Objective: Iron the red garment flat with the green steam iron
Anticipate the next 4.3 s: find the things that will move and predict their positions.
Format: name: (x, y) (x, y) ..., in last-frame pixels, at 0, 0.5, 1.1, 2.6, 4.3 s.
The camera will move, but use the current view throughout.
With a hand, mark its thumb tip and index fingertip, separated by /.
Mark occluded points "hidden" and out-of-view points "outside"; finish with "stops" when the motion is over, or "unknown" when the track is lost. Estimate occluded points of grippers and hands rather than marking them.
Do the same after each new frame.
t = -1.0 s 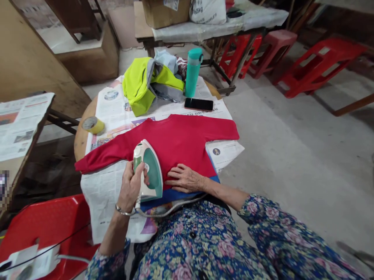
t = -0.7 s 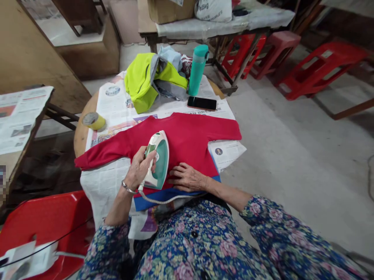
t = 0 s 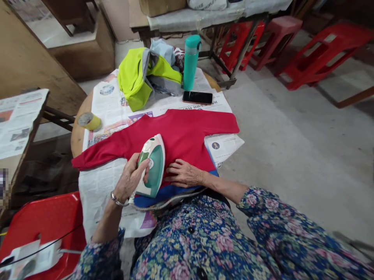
green and white steam iron: (152, 167) (141, 148) (153, 162) (148, 149) (145, 144)
left hand: (153, 160)/(147, 166) (141, 134)/(134, 140) (154, 152)/(147, 159) (147, 136)/(140, 144) (145, 126)/(137, 131)

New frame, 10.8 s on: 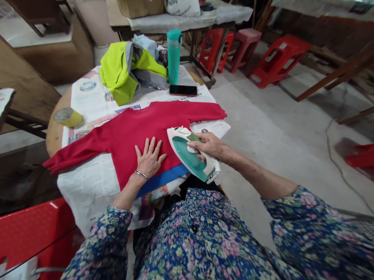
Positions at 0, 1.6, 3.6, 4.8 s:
green and white steam iron: (192, 153) (174, 177) (208, 163) (174, 173)
right hand: (184, 143)/(191, 145) (165, 181)/(173, 179) (202, 158)/(211, 162) (165, 172)/(167, 173)

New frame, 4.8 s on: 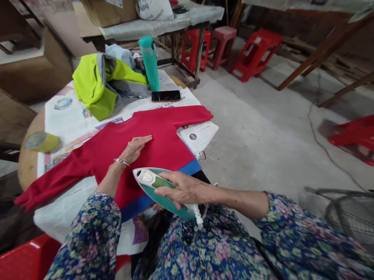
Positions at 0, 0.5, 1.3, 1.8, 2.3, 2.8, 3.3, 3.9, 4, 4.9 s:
green and white steam iron: (164, 191) (205, 158) (202, 127) (181, 142) (210, 143) (166, 126) (201, 122) (188, 135) (185, 147) (175, 125)
right hand: (153, 193)/(157, 192) (195, 147)/(206, 153) (195, 116)/(201, 119) (173, 130)/(182, 136) (201, 132)/(210, 138) (149, 114)/(158, 116) (195, 105)/(204, 111) (180, 122)/(188, 127) (176, 135)/(184, 139) (163, 113)/(170, 115)

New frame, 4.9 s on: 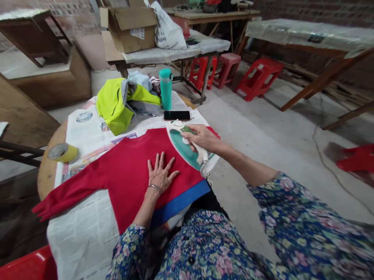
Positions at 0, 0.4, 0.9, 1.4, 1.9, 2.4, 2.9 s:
green and white steam iron: (188, 146) (181, 144) (192, 138) (172, 144) (172, 143) (168, 133) (158, 135)
left hand: (175, 170)/(172, 158) (175, 169)/(165, 154) (169, 168)/(167, 157) (191, 175)/(171, 157) stops
right hand: (178, 134)/(184, 137) (169, 133)/(175, 134) (183, 135)/(186, 134) (168, 145)/(167, 143) (168, 140)/(170, 138) (157, 128)/(162, 126) (153, 131)/(155, 129)

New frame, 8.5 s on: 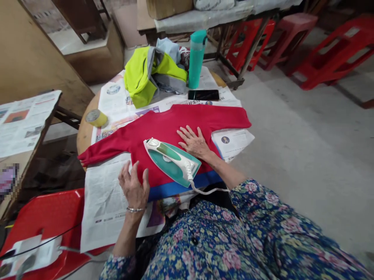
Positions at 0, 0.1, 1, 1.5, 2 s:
green and white steam iron: (173, 162) (173, 162) (152, 173) (142, 178) (176, 155)
left hand: (146, 168)/(142, 162) (161, 168)/(160, 162) unknown

